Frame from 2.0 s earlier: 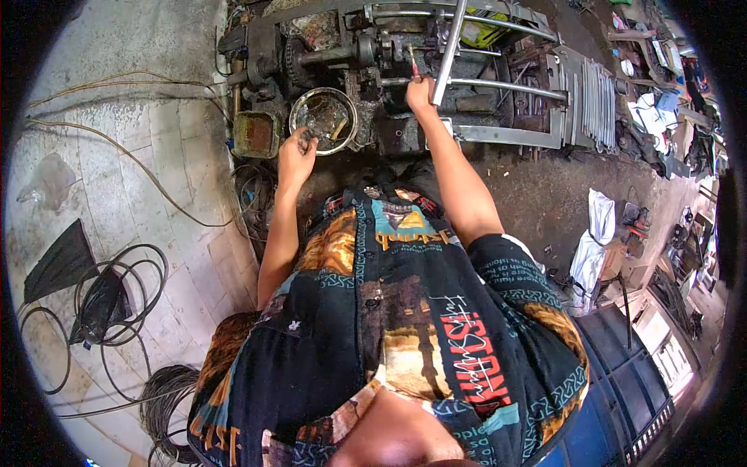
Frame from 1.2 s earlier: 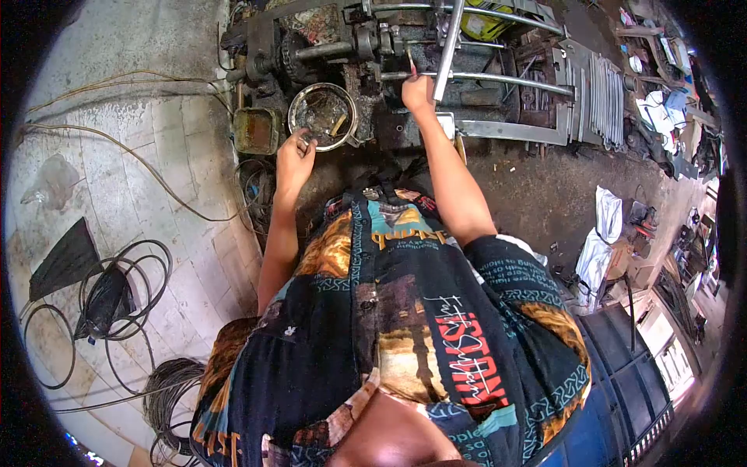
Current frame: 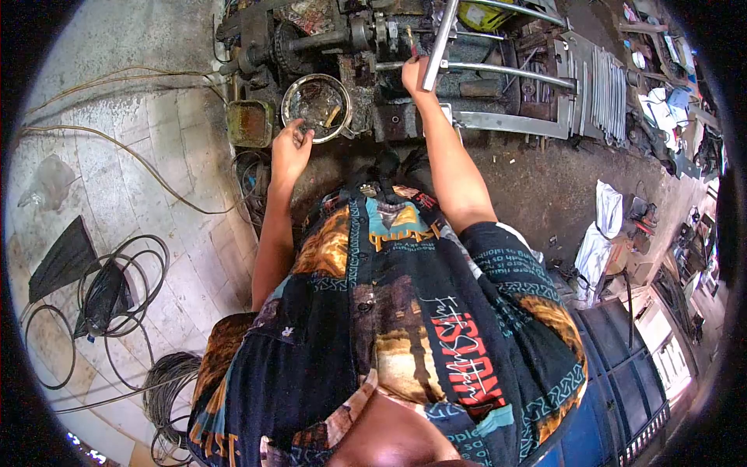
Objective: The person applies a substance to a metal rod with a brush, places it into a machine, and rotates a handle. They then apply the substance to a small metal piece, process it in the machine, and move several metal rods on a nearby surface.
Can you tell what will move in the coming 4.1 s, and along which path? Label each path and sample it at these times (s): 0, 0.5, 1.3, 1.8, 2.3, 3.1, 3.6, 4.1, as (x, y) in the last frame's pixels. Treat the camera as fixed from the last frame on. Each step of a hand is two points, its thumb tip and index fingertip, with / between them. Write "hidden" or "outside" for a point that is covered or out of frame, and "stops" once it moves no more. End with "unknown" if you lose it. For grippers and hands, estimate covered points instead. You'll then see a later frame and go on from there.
small red-handled brush: (413, 48) (412, 46) (412, 47) (412, 55) (412, 50) (407, 50) (411, 63) (331, 111)
right hand: (412, 54)/(414, 61) (409, 59)/(411, 68) (413, 58)/(415, 64) (412, 66)/(414, 71) (408, 60)/(411, 66) (410, 64)/(410, 67) (412, 75)/(413, 79) (343, 119)/(345, 109)

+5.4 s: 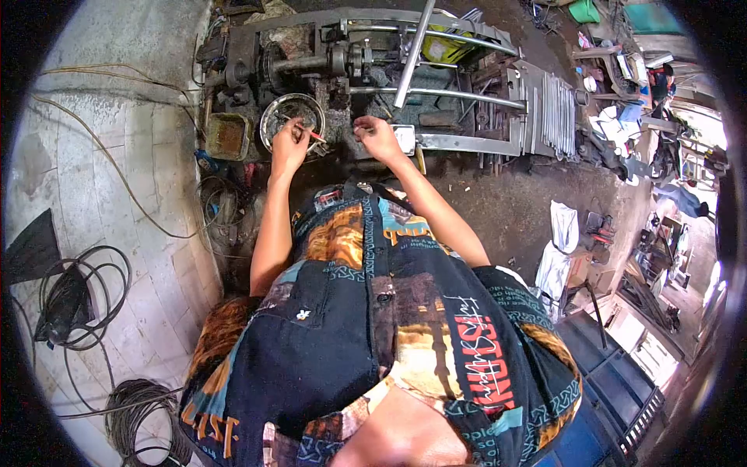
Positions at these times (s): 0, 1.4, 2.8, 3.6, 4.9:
short brown lever handle: (420, 159) (420, 159) (382, 181) (406, 178) (413, 167)
long silver handle bar: (418, 41) (418, 41) (382, 72) (418, 73) (411, 56)
left hand: (307, 130)/(300, 120) (375, 170)/(360, 165) (382, 176)/(371, 180) (411, 175)/(401, 180) (408, 171)/(403, 167)
right hand: (355, 130)/(356, 123) (427, 121)/(421, 115) (344, 63)/(342, 50) (386, 57)/(386, 47) (384, 43)/(381, 36)

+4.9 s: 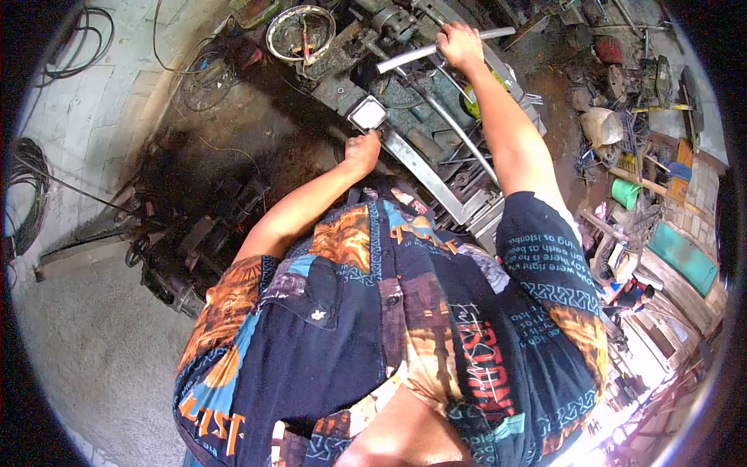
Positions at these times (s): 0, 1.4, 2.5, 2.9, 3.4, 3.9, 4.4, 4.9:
left hand: (369, 148)/(367, 142) (383, 156)/(372, 156) (385, 158)/(371, 159) stops
right hand: (440, 35)/(445, 32) (445, 39)/(451, 35) (448, 41)/(468, 25) (447, 41)/(460, 36) (448, 43)/(462, 39) (447, 41)/(459, 39) (449, 42)/(461, 41) (443, 38)/(456, 35)

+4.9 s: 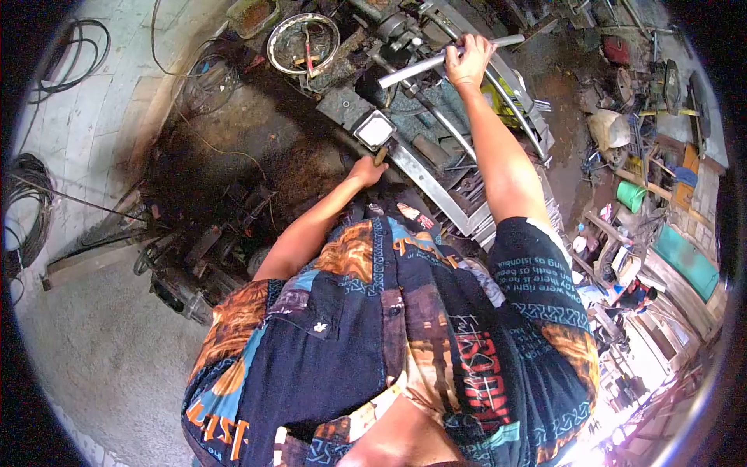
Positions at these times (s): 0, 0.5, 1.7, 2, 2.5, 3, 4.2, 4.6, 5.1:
short brown lever handle: (381, 156) (376, 156) (374, 154) (376, 152) (393, 143) (399, 126) (375, 115) (378, 115) (386, 119)
long silver handle bar: (452, 55) (451, 56) (444, 53) (441, 50) (441, 51) (438, 51) (406, 38) (413, 36) (429, 47)
left hand: (388, 167)/(375, 169) (384, 164)/(373, 168) (384, 164)/(372, 168) (388, 157)/(381, 167) (403, 146)/(399, 150) (399, 126)/(398, 124) (374, 119)/(375, 120) (380, 123)/(380, 124) (390, 128)/(390, 128)
right hand: (447, 46)/(459, 43) (447, 47)/(459, 45) (444, 45)/(453, 44) (440, 41)/(450, 41) (438, 43)/(450, 41) (431, 40)/(446, 39) (405, 31)/(420, 28) (409, 33)/(423, 28) (427, 44)/(439, 36)

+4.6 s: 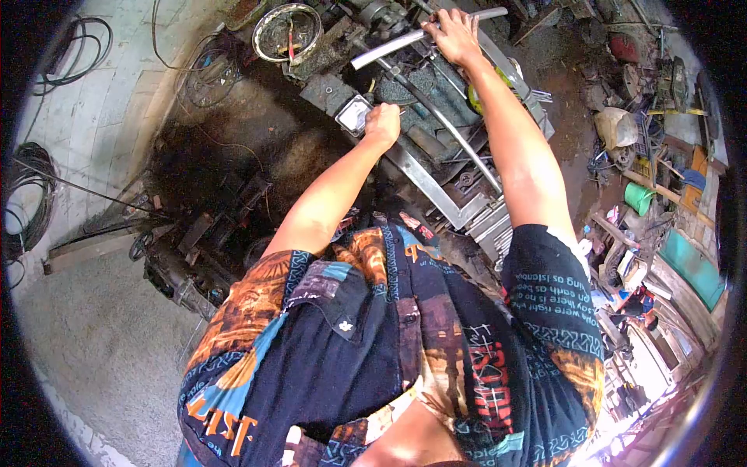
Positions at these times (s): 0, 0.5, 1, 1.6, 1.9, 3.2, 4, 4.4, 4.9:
short brown lever handle: (391, 112) (400, 116) (410, 127) (435, 129) stops
long silver handle bar: (430, 29) (446, 41) (452, 41) (466, 49) (466, 49) (445, 52) stops
silver metal rod: hidden hidden hidden hidden hidden (511, 220) (458, 162) (462, 162) (465, 163)
left hand: (390, 118)/(390, 120) (401, 124)/(400, 123) (413, 131)/(410, 124) (391, 118)/(390, 111) (384, 116)/(384, 107) (384, 119)/(382, 112) (392, 162)/(394, 152) (403, 171)/(402, 158) (381, 176)/(382, 164)
right hand: (422, 26)/(436, 21) (441, 37)/(453, 29) (446, 35)/(457, 28) (454, 40)/(465, 35) (454, 39)/(463, 31) (403, 102)/(413, 79) (427, 173)/(429, 168) (429, 162)/(432, 159) (428, 164)/(433, 164)

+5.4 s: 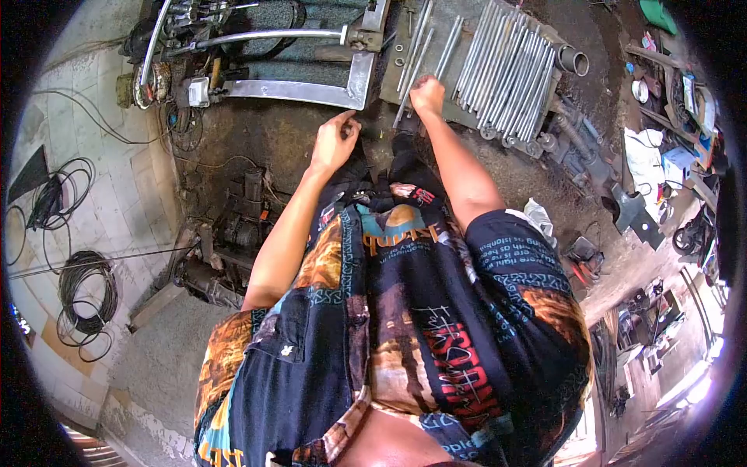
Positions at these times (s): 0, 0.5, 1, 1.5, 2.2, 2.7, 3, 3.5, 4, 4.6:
silver metal rod: (445, 58) (447, 59) (444, 62) (441, 61) (473, 44) hidden hidden hidden hidden hidden
silver metal rod: hidden hidden hidden hidden hidden (467, 48) (446, 46) (442, 46) (451, 34) (460, 44)
left hand: (357, 125)/(353, 113) (359, 129)/(357, 115) (360, 135)/(358, 119) (366, 134)/(365, 120) (373, 133)/(370, 118) (368, 135)/(365, 121) (372, 133)/(368, 119) (368, 135)/(364, 121) (368, 136)/(365, 122) (373, 138)/(369, 125)
right hand: (416, 87)/(421, 83) (420, 81)/(431, 74) (409, 94)/(427, 81) (423, 92)/(435, 82) (439, 87)/(458, 55) (436, 79)/(457, 59) (441, 69)/(455, 55) (436, 61)/(441, 60) (434, 48)/(445, 37) (423, 66)/(423, 51)

